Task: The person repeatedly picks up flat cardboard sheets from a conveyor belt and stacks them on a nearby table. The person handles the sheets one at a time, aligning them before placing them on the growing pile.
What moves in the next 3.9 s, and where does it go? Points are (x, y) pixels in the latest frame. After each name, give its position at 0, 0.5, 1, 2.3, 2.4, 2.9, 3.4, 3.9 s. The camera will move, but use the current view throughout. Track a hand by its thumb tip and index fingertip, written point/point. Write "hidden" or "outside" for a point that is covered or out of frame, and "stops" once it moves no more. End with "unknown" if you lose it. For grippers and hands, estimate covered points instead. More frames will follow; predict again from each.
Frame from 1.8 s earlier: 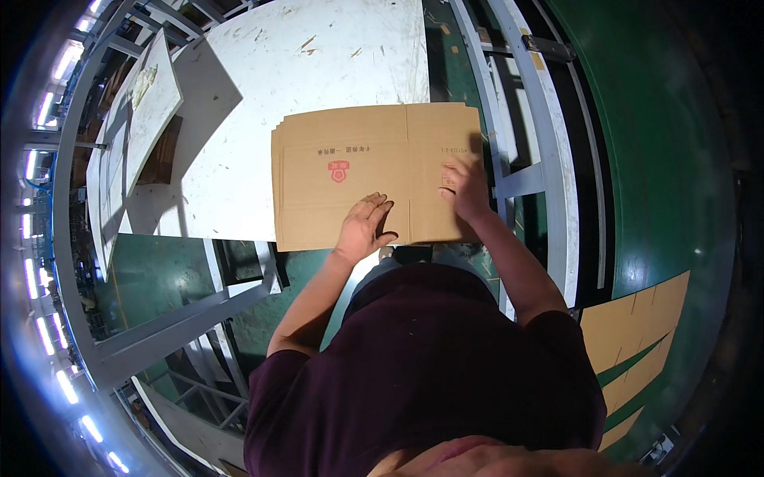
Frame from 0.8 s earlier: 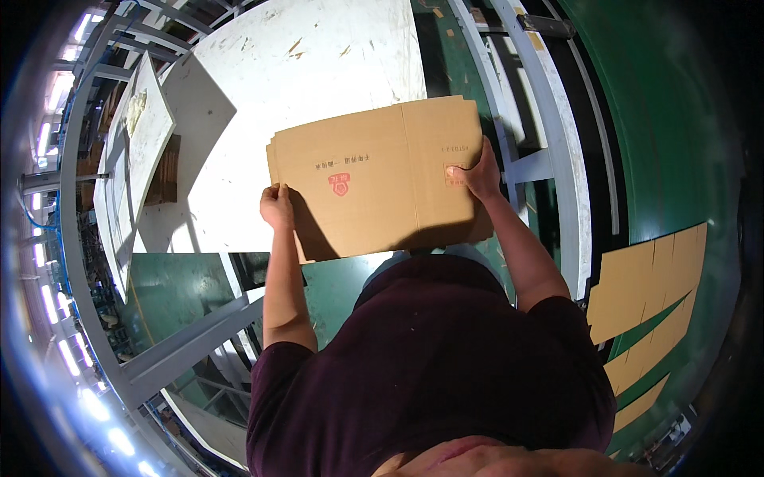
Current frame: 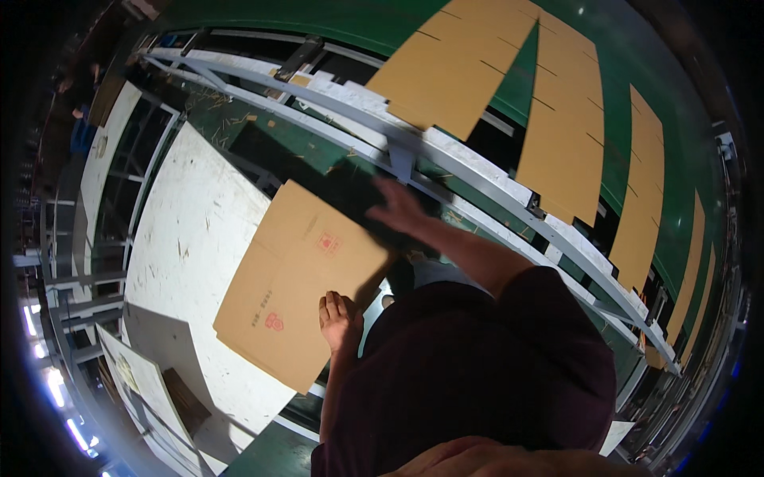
printed brown cardboard sheet: (298, 284) (305, 291) (274, 351) hidden hidden hidden hidden hidden
printed brown cardboard sheet: (563, 125) (507, 81) (264, 406) outside outside (401, 476) (478, 471) (499, 457)
printed brown cardboard sheet: hidden hidden hidden (633, 296) (633, 296) (633, 296) (633, 296) (674, 263)
left hand: (355, 310)/(338, 293) (359, 322)/(342, 306) (366, 314)/(347, 300) (417, 352)/(406, 341) (418, 353)/(407, 341) (430, 352)/(417, 344) (451, 391)/(447, 386) (459, 404)/(457, 401)
right hand: (372, 214)/(376, 178) (522, 159)/(518, 142) (412, 238)/(394, 214) (448, 253)/(445, 243) (416, 301)/(418, 285) (408, 287)/(410, 251) (502, 283)/(522, 262) (612, 222)/(610, 210)

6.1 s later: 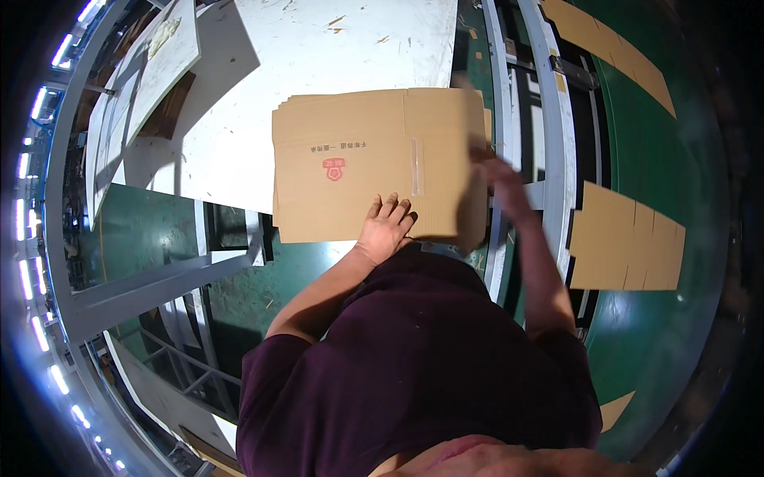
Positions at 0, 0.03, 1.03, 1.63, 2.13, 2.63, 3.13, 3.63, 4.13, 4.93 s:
printed brown cardboard sheet: (380, 165) (378, 163) (377, 157) (382, 149) (380, 150) (379, 149) (381, 146) (397, 154) (338, 149) hidden
printed brown cardboard sheet: (616, 411) (616, 411) (616, 411) (616, 411) (616, 411) (616, 411) (616, 411) (654, 263) (580, 157) (401, 142)
left hand: (410, 240)/(412, 215) (410, 239)/(412, 215) (276, 154)/(275, 160) (314, 145)/(302, 127) (408, 235)/(415, 210) (407, 236)/(416, 216) (407, 232)/(412, 216) (393, 227)/(404, 213) (401, 227)/(408, 212) (397, 232)/(405, 207)
right hand: (484, 167)/(479, 168) (464, 175)/(462, 172) (449, 168)/(483, 132) (449, 165)/(487, 136) (482, 161)/(490, 155) (477, 161)/(485, 164) (514, 194)/(524, 191) (583, 289)/(592, 282) (617, 232)/(615, 225) (409, 200)/(415, 211)

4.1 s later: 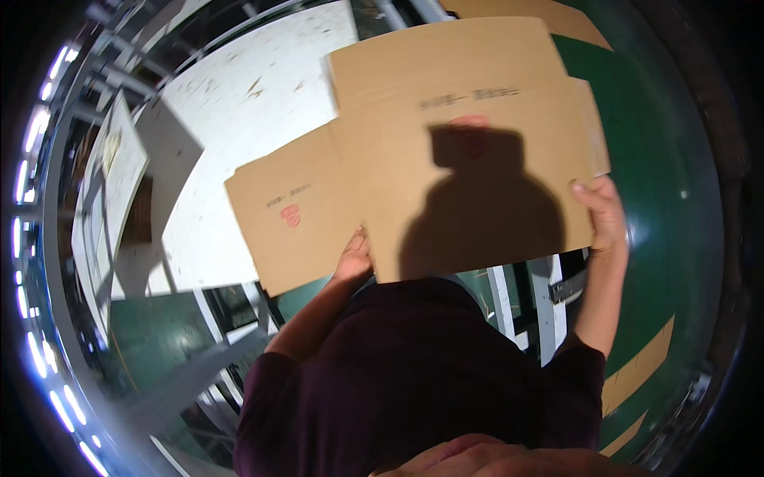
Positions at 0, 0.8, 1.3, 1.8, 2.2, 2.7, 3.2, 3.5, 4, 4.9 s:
printed brown cardboard sheet: (466, 155) (340, 193) (347, 185) (316, 194) (323, 194) (332, 187) (351, 167) (346, 172) (263, 258) hidden
printed brown cardboard sheet: hidden (635, 344) (635, 344) (635, 344) (635, 344) (635, 344) (560, 61) (552, 39) (340, 171) (341, 192)
right hand: (570, 182)/(567, 175) (375, 227)/(384, 234) (485, 147)/(485, 145) (394, 178)/(396, 167) (422, 136)/(427, 142) (430, 137)/(434, 142) (520, 103)/(525, 93) (548, 64)/(549, 60) (454, 163)/(445, 145) (413, 210)/(413, 206)

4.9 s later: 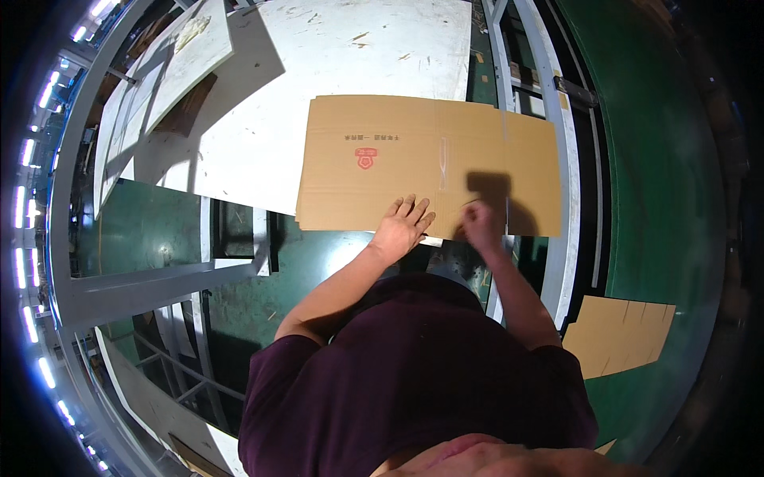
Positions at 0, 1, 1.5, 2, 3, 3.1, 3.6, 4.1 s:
printed brown cardboard sheet: (427, 165) (413, 155) (415, 156) (417, 156) (434, 177) (431, 175) (424, 173) (314, 171)
printed brown cardboard sheet: (618, 334) (618, 334) (618, 334) (618, 334) (630, 271) (627, 261) (633, 194) (460, 182)
left hand: (423, 232)/(429, 213) (437, 233)/(438, 209) (318, 150)/(305, 148) (317, 141)/(307, 140) (414, 235)/(424, 215) (409, 235)/(421, 214) (411, 234)/(423, 214) (416, 260)/(418, 248)
right hand: (469, 211)/(469, 208) (466, 167)/(482, 158) (473, 158)/(500, 141) (469, 166)/(507, 149) (582, 282)/(593, 275) (582, 289)/(594, 279) (645, 246)/(635, 236) (423, 229)/(415, 225)

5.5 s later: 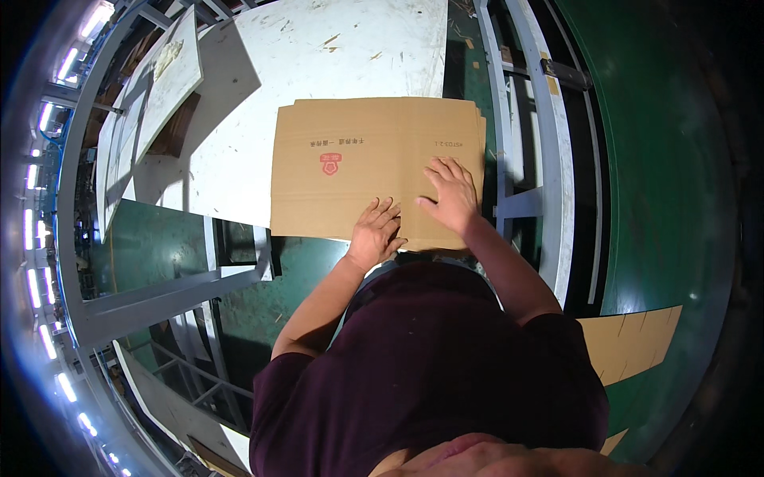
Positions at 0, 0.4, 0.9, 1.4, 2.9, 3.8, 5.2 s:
printed brown cardboard sheet: (377, 173) (387, 157) (386, 154) (372, 155) (415, 188) (427, 193) hidden
printed brown cardboard sheet: (629, 342) (629, 342) (629, 342) (629, 342) (629, 342) (604, 343) (378, 184)
left hand: (402, 240)/(399, 222) (400, 236)/(394, 214) (403, 238)/(395, 213) (295, 150)/(281, 153) (393, 229)/(398, 206) (379, 222)/(386, 199) (387, 256)/(394, 235)
right hand: (422, 198)/(429, 168) (398, 232)/(394, 202) (402, 235)/(398, 201) (440, 154)/(472, 128) (556, 313)/(569, 308) (571, 347)/(570, 344) (408, 270)/(407, 264)

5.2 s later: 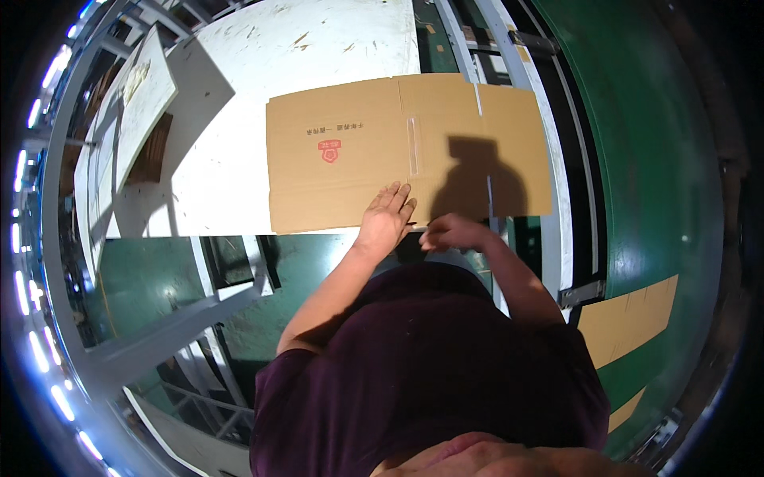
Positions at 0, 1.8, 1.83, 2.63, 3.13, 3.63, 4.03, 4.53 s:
printed brown cardboard sheet: (406, 151) (381, 153) (381, 152) (390, 148) (400, 144) (386, 152) (397, 146) (293, 190)
printed brown cardboard sheet: (627, 409) (627, 409) (627, 409) (627, 409) (627, 409) (590, 60) (589, 48) (419, 134)
left hand: (408, 222)/(411, 202) (266, 157)/(268, 161) (265, 158)/(268, 162) (388, 211)/(385, 184) (419, 224)/(419, 199) (408, 238)/(409, 209) (417, 225)/(419, 197) (425, 222)/(415, 210)
right hand: (429, 230)/(426, 227) (448, 143)/(473, 112) (448, 144)/(473, 111) (444, 146)/(469, 110) (493, 138)/(513, 119) (561, 86)/(563, 78) (662, 81)/(655, 81) (455, 180)/(450, 162)

